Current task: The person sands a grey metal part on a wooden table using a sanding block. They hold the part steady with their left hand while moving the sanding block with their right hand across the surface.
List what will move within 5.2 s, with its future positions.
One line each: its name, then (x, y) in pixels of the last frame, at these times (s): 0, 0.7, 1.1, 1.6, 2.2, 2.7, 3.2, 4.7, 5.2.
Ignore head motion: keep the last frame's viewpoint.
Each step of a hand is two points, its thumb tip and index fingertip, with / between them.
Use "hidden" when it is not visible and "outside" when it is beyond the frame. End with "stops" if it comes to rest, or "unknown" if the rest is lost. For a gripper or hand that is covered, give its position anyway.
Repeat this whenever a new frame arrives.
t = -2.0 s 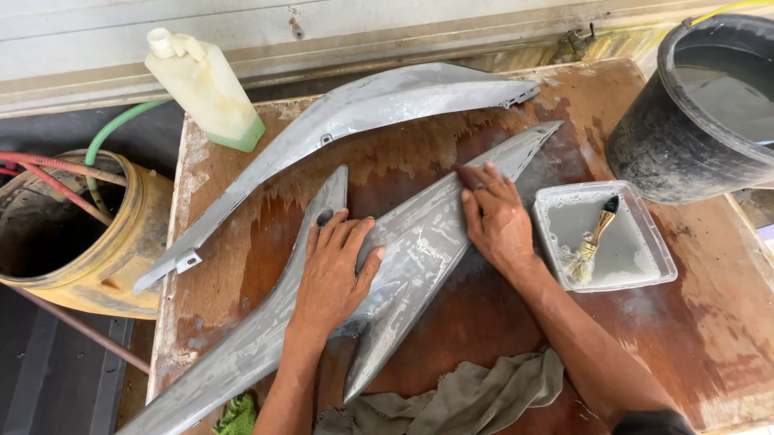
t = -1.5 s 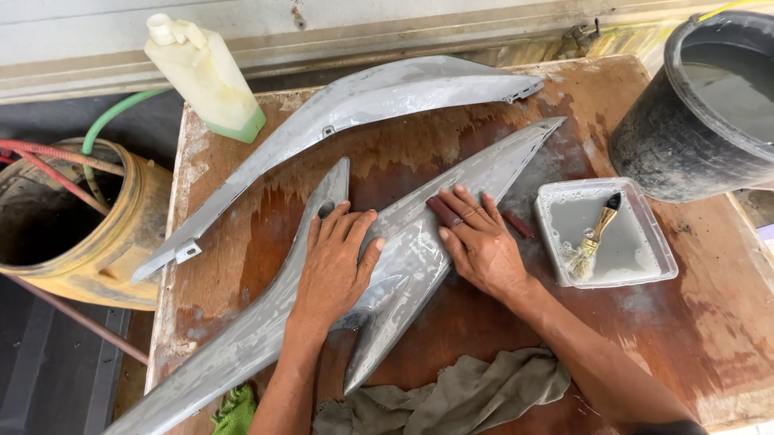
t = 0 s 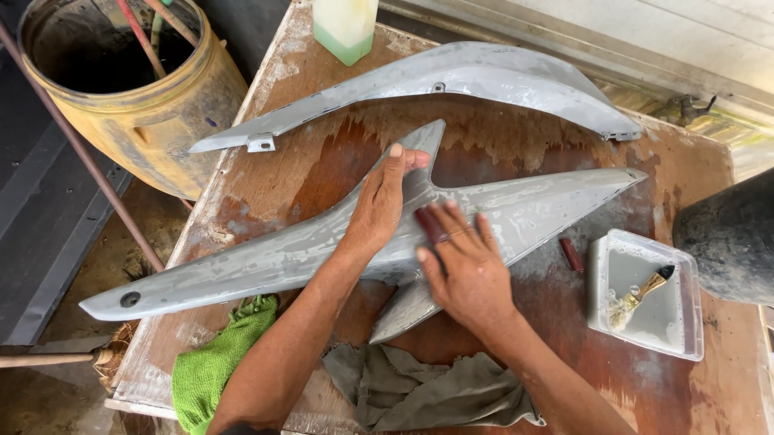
maroon sanding block: (431, 225) (433, 213) (451, 200) (486, 196) (558, 203) (611, 261) (633, 277) (461, 197) (478, 202)
left hand: (395, 151)/(427, 161) (398, 153)/(428, 164) (403, 158)/(429, 165) (431, 177)/(438, 167) (458, 223)/(464, 198) (586, 299)/(594, 280) (608, 302)/(597, 289) (444, 232)/(440, 182) (445, 236)/(437, 183)
right hand: (422, 249)/(425, 221) (425, 237)/(426, 206) (440, 224)/(445, 203) (474, 214)/(478, 203) (537, 219)/(541, 221) (603, 273)/(613, 279) (632, 286)/(639, 291) (450, 219)/(453, 212) (473, 220)/(468, 193)

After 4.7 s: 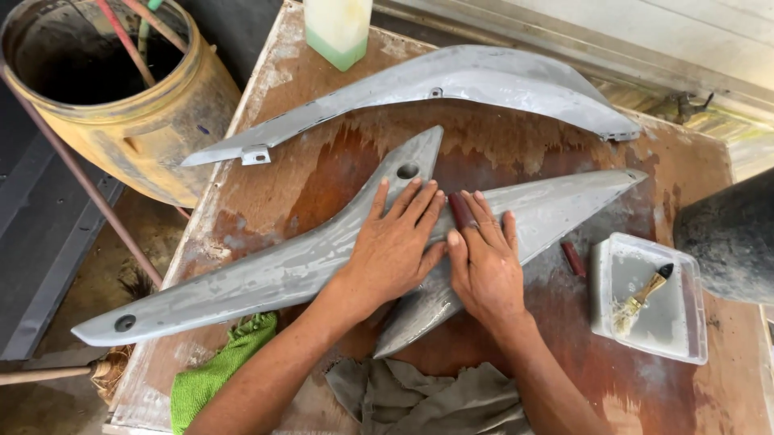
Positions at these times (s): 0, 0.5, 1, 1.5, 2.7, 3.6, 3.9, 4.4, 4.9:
maroon sanding block: (461, 211) (478, 216) (493, 211) (454, 234) (508, 210) (492, 235) (527, 223) (518, 224) (513, 220)
left hand: (444, 248)/(439, 195) (445, 251)/(436, 196) (445, 250)/(437, 194) (428, 242)/(434, 196) (446, 255)/(455, 210) (446, 246)/(451, 205) stops
right hand: (449, 235)/(453, 226) (474, 235)/(468, 206) (477, 232)/(482, 203) (444, 261)/(443, 225) (495, 230)/(495, 219) (479, 255)/(479, 230) (516, 244)/(508, 231) (504, 245)/(508, 214) (500, 242)/(500, 214)

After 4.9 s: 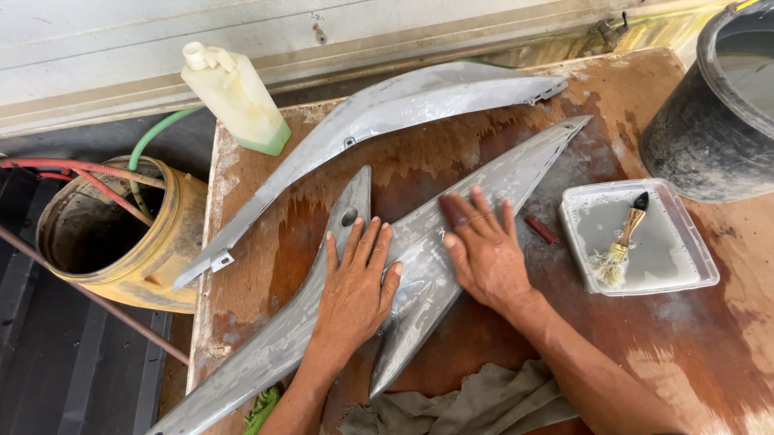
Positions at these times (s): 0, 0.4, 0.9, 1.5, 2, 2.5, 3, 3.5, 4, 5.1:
maroon sanding block: (453, 211) (479, 181) (407, 207) (384, 221) (373, 225) (384, 222) (381, 224) (422, 199) (438, 183) (449, 191)
left hand: (399, 266)/(387, 229) (397, 266)/(385, 228) (397, 262)/(367, 225) (398, 263)/(363, 225) (396, 266)/(359, 227) (398, 263)/(356, 229) (397, 263)/(357, 228) (391, 265)/(383, 227) (390, 264)/(385, 229) (393, 263)/(372, 227)
right hand: (448, 236)/(444, 210) (466, 197)/(474, 196) (409, 223)/(414, 214) (394, 235)/(404, 236) (380, 239)/(393, 244) (396, 232)/(410, 237) (388, 238)/(401, 243) (428, 215)/(439, 222) (438, 199)/(447, 205) (445, 206)/(455, 216)

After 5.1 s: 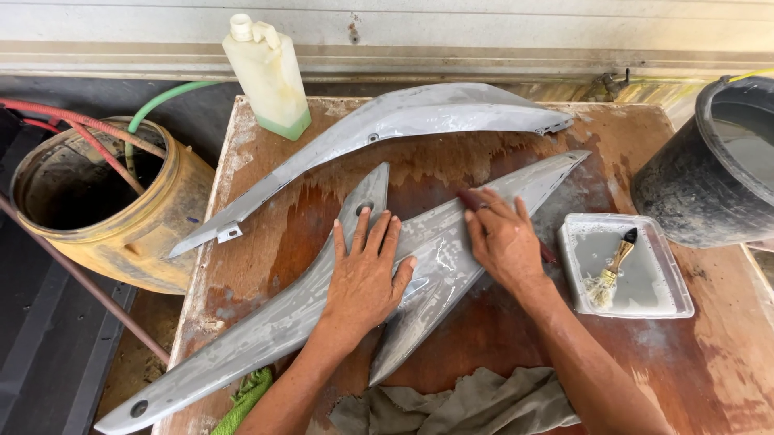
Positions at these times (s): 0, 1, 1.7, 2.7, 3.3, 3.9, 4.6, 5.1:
maroon sanding block: (472, 201) (455, 226) (493, 225) (475, 271) (490, 251) (498, 222) (481, 238) (465, 255)
left hand: (413, 260)/(395, 222) (383, 246)/(393, 222) (415, 268)/(408, 224) (411, 271)/(412, 234) (413, 272)/(413, 235) (415, 273)/(414, 235) (417, 269)/(417, 232) (414, 264)/(415, 228)
right hand: (467, 214)/(472, 225) (448, 244)/(452, 249) (485, 244)/(486, 241) (464, 295)/(462, 259) (483, 275)/(480, 244) (491, 245)/(491, 216) (474, 265)/(469, 233) (467, 273)/(450, 252)

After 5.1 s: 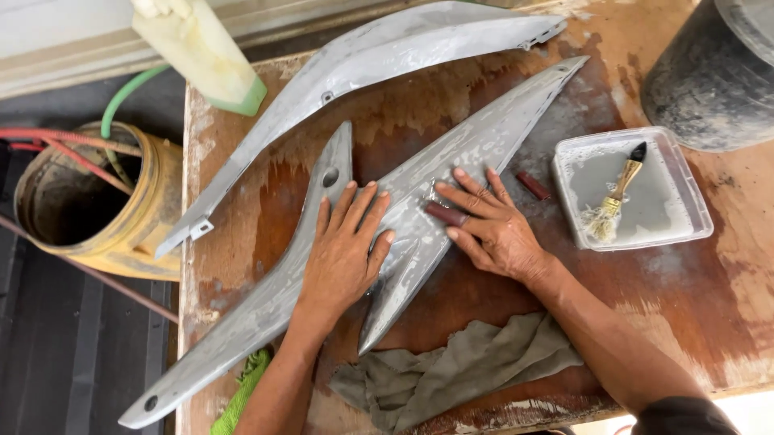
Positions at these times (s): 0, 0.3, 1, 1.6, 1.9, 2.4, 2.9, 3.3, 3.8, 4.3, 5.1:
maroon sanding block: (446, 214) (438, 230) (416, 282) (404, 314) (400, 322) (398, 329) (399, 333) (393, 339) (395, 345) (398, 342) (395, 333)
left hand: (390, 233)/(386, 194) (377, 224)/(382, 192) (375, 221)/(379, 189) stops
right hand: (450, 232)/(430, 212) (442, 245)/(427, 229) (417, 297)/(398, 282) (410, 328)/(390, 315) (404, 338)/(395, 326) (403, 343)/(391, 330) (407, 343)/(392, 338) (403, 346)/(382, 341) (408, 348)/(382, 344) (414, 343)/(392, 340) (404, 339)/(380, 335)

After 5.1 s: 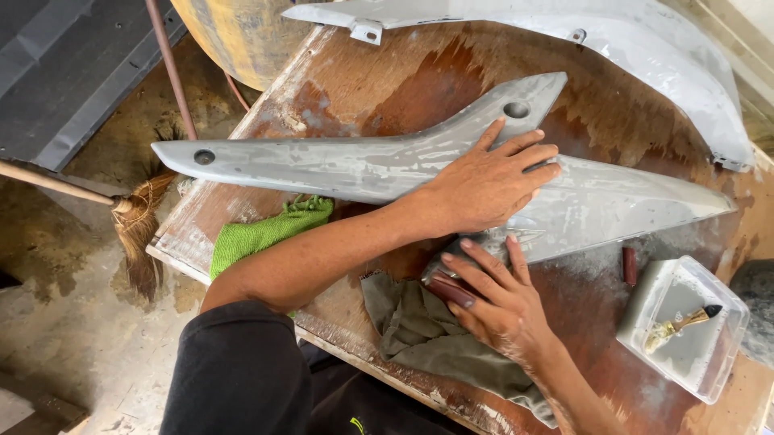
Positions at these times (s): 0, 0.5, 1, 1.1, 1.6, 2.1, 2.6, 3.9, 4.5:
maroon sanding block: (451, 290) (471, 272) (472, 266) (445, 280) (447, 292) (479, 291) (492, 281) (514, 270) (540, 261)
right hand: (452, 300)/(439, 281) (461, 283)/(454, 266) (463, 274)/(456, 256) (439, 292)/(432, 273) (443, 306)/(440, 294) (472, 296)/(467, 282) (482, 290)/(480, 271) (505, 279)/(510, 262) (532, 268)/(533, 252)

